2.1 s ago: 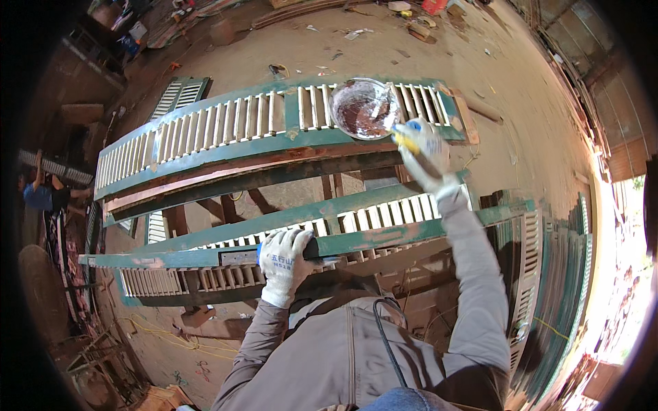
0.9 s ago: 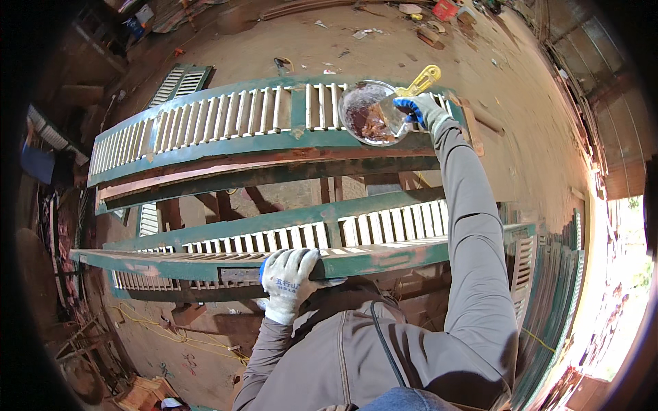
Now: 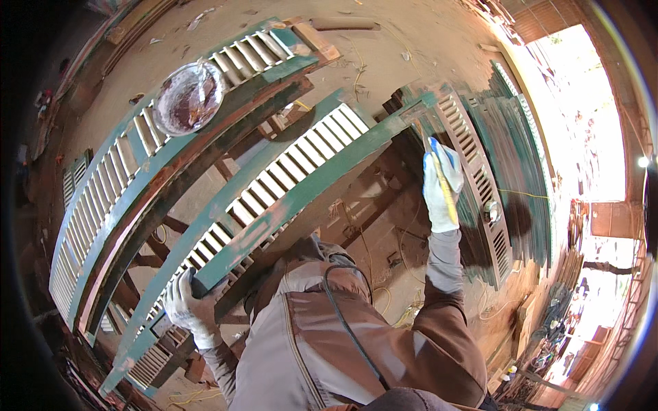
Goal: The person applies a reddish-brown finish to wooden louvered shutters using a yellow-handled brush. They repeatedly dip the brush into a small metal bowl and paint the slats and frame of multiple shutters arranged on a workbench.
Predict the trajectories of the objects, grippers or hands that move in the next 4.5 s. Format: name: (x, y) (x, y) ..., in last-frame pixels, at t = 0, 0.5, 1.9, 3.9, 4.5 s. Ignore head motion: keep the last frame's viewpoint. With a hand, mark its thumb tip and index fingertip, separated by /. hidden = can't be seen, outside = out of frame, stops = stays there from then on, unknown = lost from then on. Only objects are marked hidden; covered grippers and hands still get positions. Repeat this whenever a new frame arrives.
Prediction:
yellow-handled putty knife: (437, 170) (468, 147) (447, 133) (481, 145) (430, 159)
green and brown louvered shutter: (206, 286) (221, 274) (241, 263) (250, 253) (251, 251)
left hand: (218, 278)/(188, 271) (227, 290)/(195, 283) (228, 296)/(196, 292) (214, 296)/(188, 290) (213, 301)/(187, 293)
right hand: (430, 156)/(434, 142) (463, 131)/(466, 121) (455, 128)/(456, 115) (467, 134)/(469, 126) (436, 154)/(440, 137)

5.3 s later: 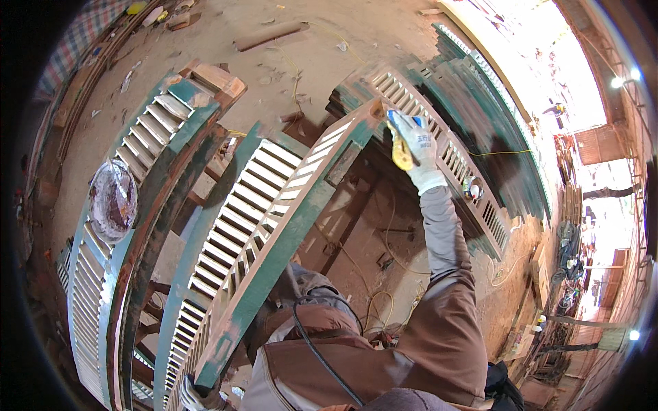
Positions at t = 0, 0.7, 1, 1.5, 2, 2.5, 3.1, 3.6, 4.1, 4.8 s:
yellow-handled putty knife: (396, 139) (399, 148) (403, 141) (419, 132) (353, 174) (252, 334) (284, 346) (272, 366) (167, 256) (110, 197)
green and brown louvered shutter: (224, 324) (219, 326) (216, 326) (205, 349) (193, 393) (191, 395) (194, 396) (193, 396) (187, 392) (185, 385)
left hand: (207, 379)/(182, 376) (208, 376)/(184, 376) (207, 374)/(183, 374) (201, 378)/(187, 375) (210, 369)/(188, 371) (217, 365)/(195, 368) (217, 365)/(193, 369) (213, 367)/(193, 370) (203, 367)/(192, 366) (205, 368)/(196, 369)
right hand: (398, 131)/(391, 115) (394, 141)/(385, 127) (400, 134)/(394, 121) (406, 127)/(410, 111) (342, 188)/(337, 170) (241, 342)/(224, 316) (277, 336)/(258, 334) (267, 354)/(247, 350) (164, 250)/(140, 248) (121, 206)/(123, 191)

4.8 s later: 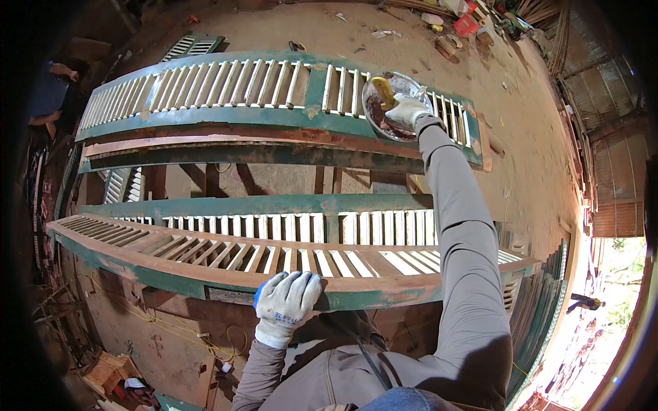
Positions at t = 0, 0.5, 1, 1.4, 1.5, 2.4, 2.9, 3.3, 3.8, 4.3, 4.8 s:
yellow-handled putty knife: (385, 95) (471, 122) (428, 339) (391, 345) (418, 339) (423, 335) (407, 337) (396, 345) (396, 338) (371, 336) (426, 335)
green and brown louvered shutter: (262, 267) (255, 271) (256, 279) stops
left hand: (318, 284)/(315, 276) (314, 283)/(317, 273) (321, 286)/(319, 270) (323, 287)/(317, 271) (328, 291)/(316, 272) (330, 288)/(317, 270) (335, 294)/(318, 272) (333, 292)/(317, 270) (337, 294)/(320, 273) stops
right hand: (386, 111)/(392, 107) (461, 118)/(454, 112) (426, 328)/(432, 314) (392, 335)/(398, 322) (418, 329)/(433, 313) (424, 325)/(434, 313) (409, 325)/(424, 311) (396, 326)/(410, 314) (401, 329)/(412, 312) (383, 326)/(380, 310) (422, 320)/(432, 310)

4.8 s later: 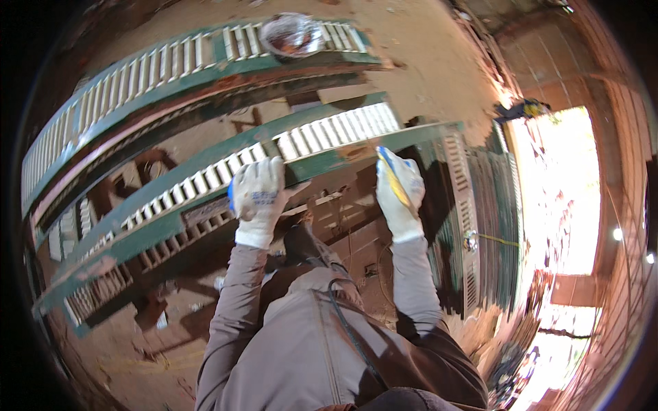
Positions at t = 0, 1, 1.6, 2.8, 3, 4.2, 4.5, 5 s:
yellow-handled putty knife: (392, 178) (312, 155) (330, 87) (313, 32) (326, 25) (157, 292) (143, 290) (134, 308)
green and brown louvered shutter: (221, 209) (186, 224) (207, 212) (210, 221) (211, 213) (138, 253) (136, 246) (135, 248)
left hand: (299, 182)/(277, 165) (136, 266)/(90, 233) (98, 287)/(78, 270) (86, 282)/(78, 278) (93, 287)/(80, 277) (110, 269)/(85, 262) (111, 269)/(85, 261) (112, 269)/(87, 255)
right hand: (380, 167)/(382, 152) (299, 136)/(302, 118) (317, 87)/(313, 76) (304, 29)/(301, 32) (315, 26)/(311, 27) (157, 287)/(147, 280) (141, 281)/(127, 267) (133, 301)/(121, 288)

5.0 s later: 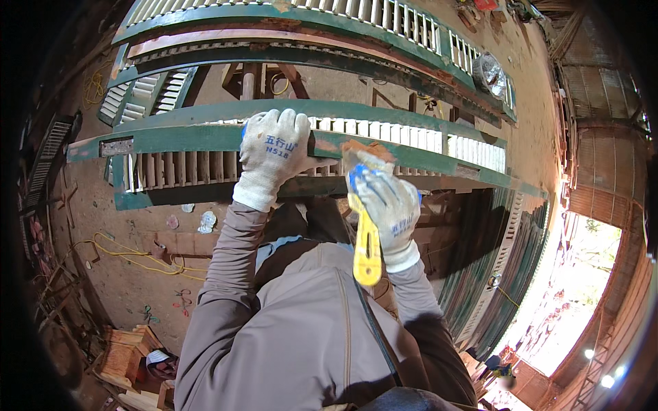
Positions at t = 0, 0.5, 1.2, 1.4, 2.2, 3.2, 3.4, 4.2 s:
yellow-handled putty knife: (365, 211) (377, 217) (369, 213) (383, 198) (395, 190) (95, 154) (96, 156) (112, 123)
green and brown louvered shutter: (422, 164) (416, 162) (418, 164) (426, 163) (395, 159) (311, 124) (314, 125) (316, 122)
left hand: (328, 159)/(299, 125) (325, 160)/(296, 126) (328, 157)/(298, 130) (329, 156)/(298, 130) (322, 136)/(308, 131) (370, 151)/(351, 117) (374, 154)/(357, 119) (369, 145)/(355, 102)
right hand: (363, 203)/(360, 185) (367, 209)/(366, 190) (363, 206)/(360, 194) (374, 185)/(373, 173) (379, 195)/(388, 160) (87, 152)/(74, 154) (86, 153)/(77, 150) (109, 133)/(99, 132)

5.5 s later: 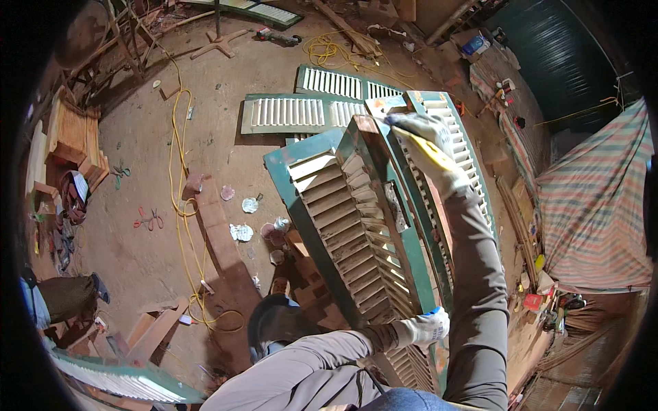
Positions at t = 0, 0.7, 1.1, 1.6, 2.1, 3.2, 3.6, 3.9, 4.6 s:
yellow-handled putty knife: (416, 141) (518, 312) outside outside outside outside outside outside outside
green and brown louvered shutter: (416, 321) (421, 346) (441, 372) (428, 380) (424, 364) (422, 410) (402, 400) (376, 372) (370, 365)
left hand: (420, 353)/(433, 331) (427, 334)/(431, 323) (421, 340)/(429, 319) (429, 313)/(431, 300) (436, 312)/(434, 296) (428, 399)/(429, 393) (409, 351)/(407, 345) (331, 289)/(326, 282) (369, 325)/(363, 314)
right hand: (404, 143)/(395, 131) (512, 300)/(512, 283) outside outside outside outside outside outside outside

